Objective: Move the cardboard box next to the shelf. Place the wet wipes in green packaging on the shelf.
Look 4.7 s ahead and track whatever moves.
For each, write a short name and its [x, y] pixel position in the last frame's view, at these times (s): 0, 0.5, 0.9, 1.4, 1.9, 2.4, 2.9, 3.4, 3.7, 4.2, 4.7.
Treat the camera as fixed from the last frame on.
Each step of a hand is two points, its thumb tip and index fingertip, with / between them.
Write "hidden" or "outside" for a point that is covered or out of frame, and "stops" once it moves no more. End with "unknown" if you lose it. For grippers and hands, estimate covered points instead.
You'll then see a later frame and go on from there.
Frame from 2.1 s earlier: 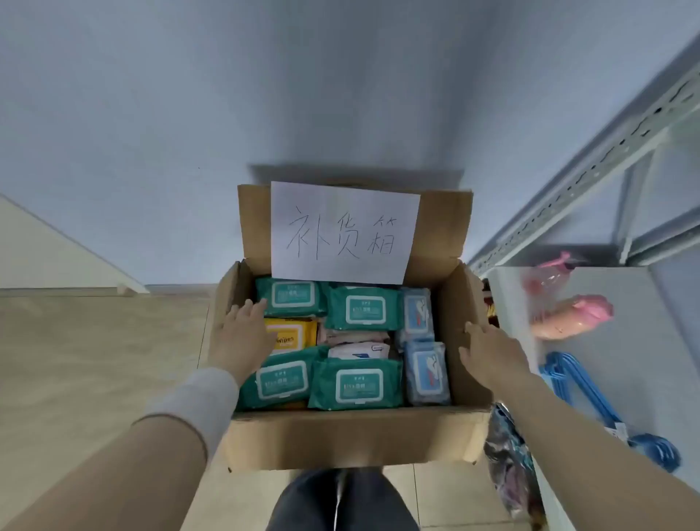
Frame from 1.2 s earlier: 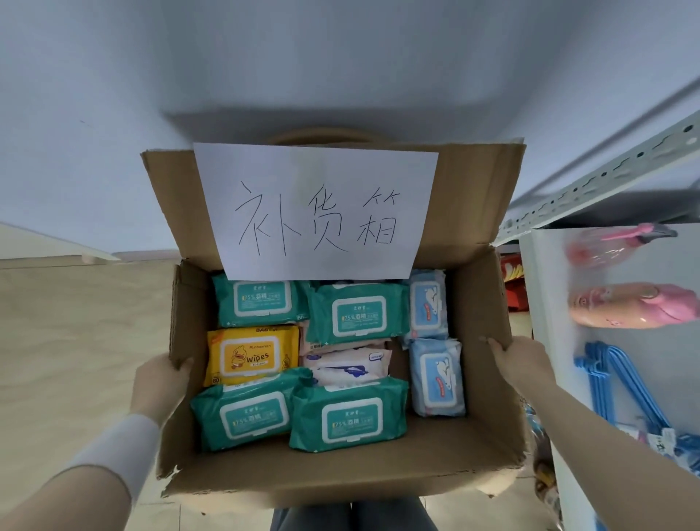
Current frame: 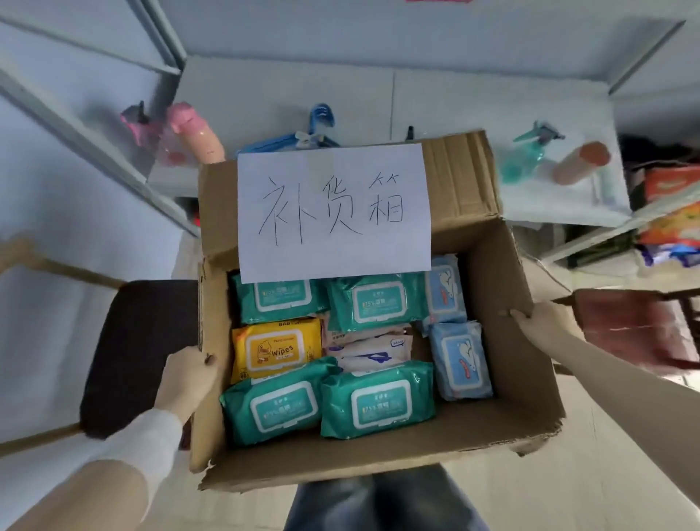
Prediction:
cardboard box with paper label: [366, 328] [556, 350] [695, 372] outside [655, 327] [651, 327] [641, 326] [653, 322] [634, 320] stops
green wet wipes pack: [378, 301] [378, 301] [378, 301] [378, 301] [378, 301] [378, 301] [378, 301] [378, 301] [378, 301] outside outside
green wet wipes pack: [378, 401] [378, 401] [378, 401] [378, 401] [378, 401] [378, 401] [378, 401] [378, 401] [378, 401] [641, 319] outside
left hand: [214, 355]/[204, 375] [450, 254]/[436, 263] [624, 230]/[616, 230] outside/[692, 215] [664, 223]/[651, 217] [652, 226]/[640, 219] [652, 225]/[639, 218] [687, 232]/[691, 216] outside outside/[695, 318] outside
right hand: [513, 309]/[530, 332] outside outside outside outside outside outside/[697, 437] outside [644, 335]/[653, 363] [644, 325]/[630, 340] outside

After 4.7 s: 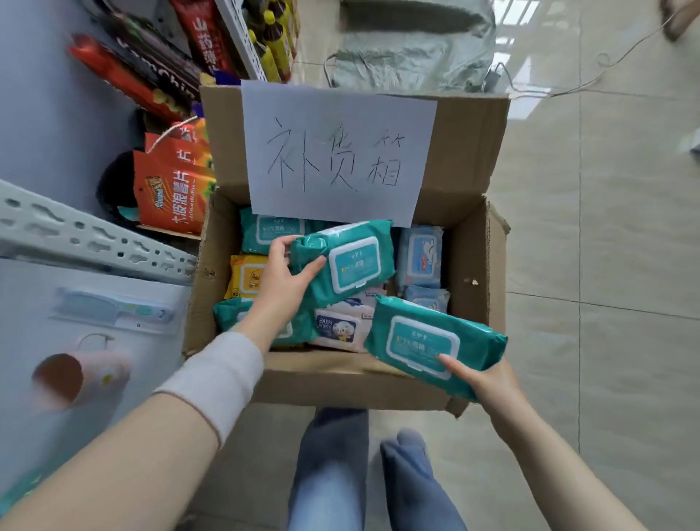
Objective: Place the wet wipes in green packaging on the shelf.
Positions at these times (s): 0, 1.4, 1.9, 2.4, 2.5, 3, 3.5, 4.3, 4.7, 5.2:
green wet wipes pack: [432, 345] hidden hidden outside outside outside outside stops

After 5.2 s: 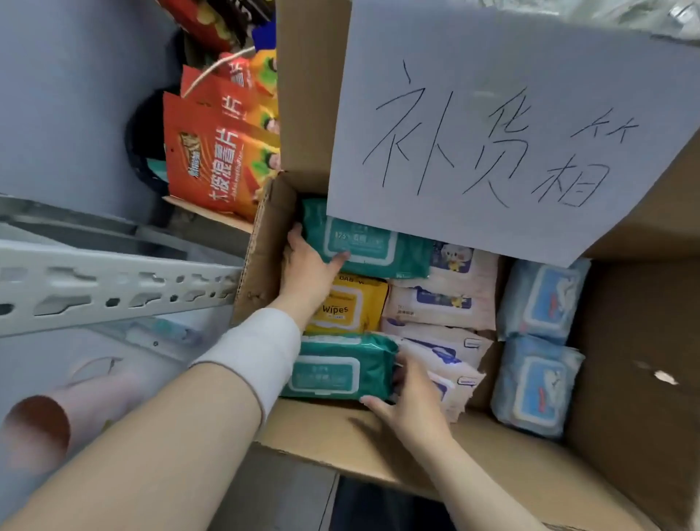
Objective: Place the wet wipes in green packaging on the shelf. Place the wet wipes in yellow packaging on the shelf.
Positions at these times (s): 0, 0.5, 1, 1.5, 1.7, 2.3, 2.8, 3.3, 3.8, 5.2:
green wet wipes pack: [364, 243] [370, 250] [346, 275] hidden hidden hidden hidden hidden hidden hidden
green wet wipes pack: [334, 369] [319, 378] [365, 391] outside hidden hidden hidden hidden hidden hidden
left hand: [346, 250]/[298, 223] [350, 244]/[330, 225] [328, 252]/[315, 251] unknown
right hand: [358, 396]/[384, 353] [334, 406]/[360, 375] [379, 416]/[392, 392] outside unknown

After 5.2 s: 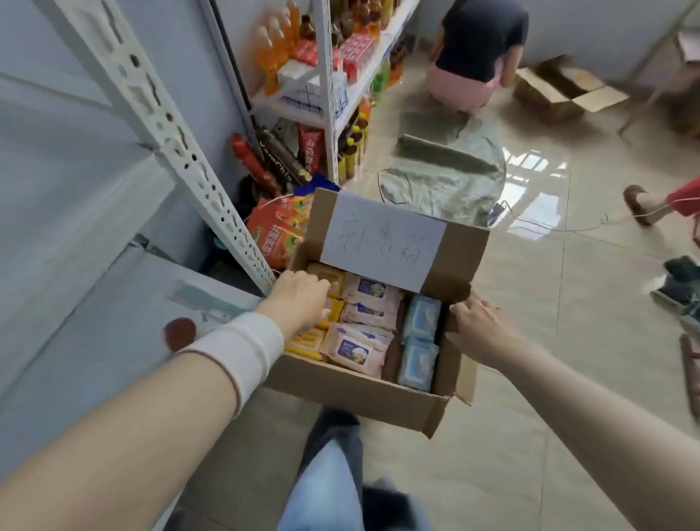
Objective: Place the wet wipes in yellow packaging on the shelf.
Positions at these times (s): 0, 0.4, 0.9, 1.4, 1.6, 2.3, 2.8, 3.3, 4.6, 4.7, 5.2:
yellow wet wipes pack: [328, 311] [328, 311] [328, 311] [316, 306] [314, 311] [306, 316] [264, 346] hidden outside outside outside
yellow wet wipes pack: [327, 278] [327, 278] [327, 278] [320, 281] [320, 280] [321, 279] [349, 313] [65, 421] outside outside outside
left hand: [333, 306]/[326, 286] [331, 320]/[328, 301] [315, 312]/[285, 302] [315, 308]/[292, 304] [315, 312]/[299, 307] [299, 310]/[293, 311] [248, 334]/[238, 343] unknown
right hand: [450, 324]/[454, 310] [398, 355]/[405, 343] [330, 291]/[339, 282] [329, 299]/[337, 282] [328, 293]/[339, 279] [321, 280]/[334, 285] [356, 314]/[355, 315] [127, 417]/[125, 380] outside outside outside

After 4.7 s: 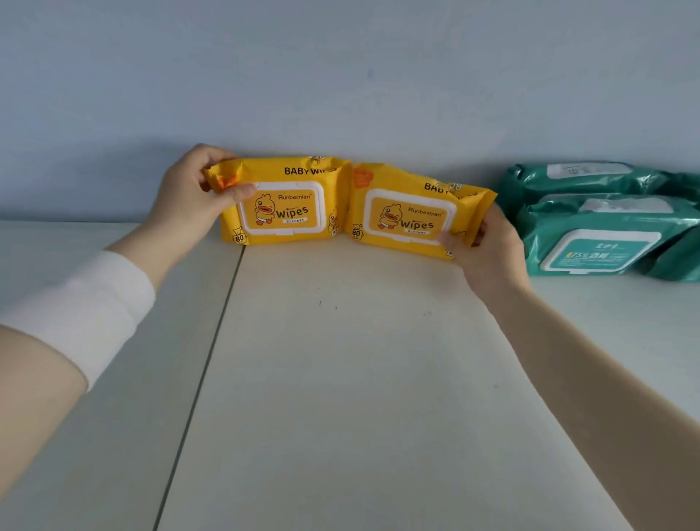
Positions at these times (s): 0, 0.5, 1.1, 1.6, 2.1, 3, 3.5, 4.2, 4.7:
yellow wet wipes pack: [280, 203] [284, 200] [295, 173] stops
yellow wet wipes pack: [416, 216] [414, 203] [417, 188] stops
left hand: [256, 185]/[241, 163] [259, 181]/[236, 155] [289, 356]/[303, 295] unknown
right hand: [436, 229]/[454, 210] [432, 216]/[469, 194] [455, 388]/[477, 320] unknown

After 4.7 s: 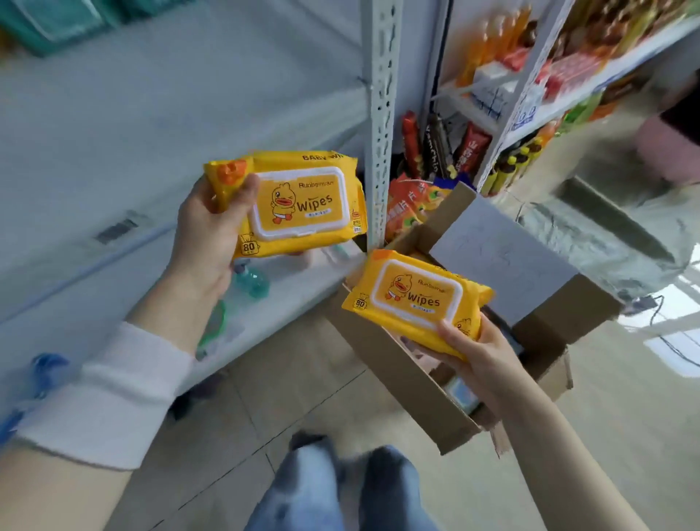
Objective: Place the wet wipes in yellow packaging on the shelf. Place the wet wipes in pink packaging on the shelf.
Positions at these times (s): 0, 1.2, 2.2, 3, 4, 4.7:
yellow wet wipes pack: [293, 205] outside outside outside hidden hidden
yellow wet wipes pack: [418, 299] outside outside outside hidden hidden
left hand: [254, 169]/[249, 167] outside outside outside [354, 189]/[359, 165] [405, 293]/[403, 284]
right hand: [442, 323]/[434, 298] outside outside outside [433, 228]/[449, 212] [425, 343]/[442, 339]

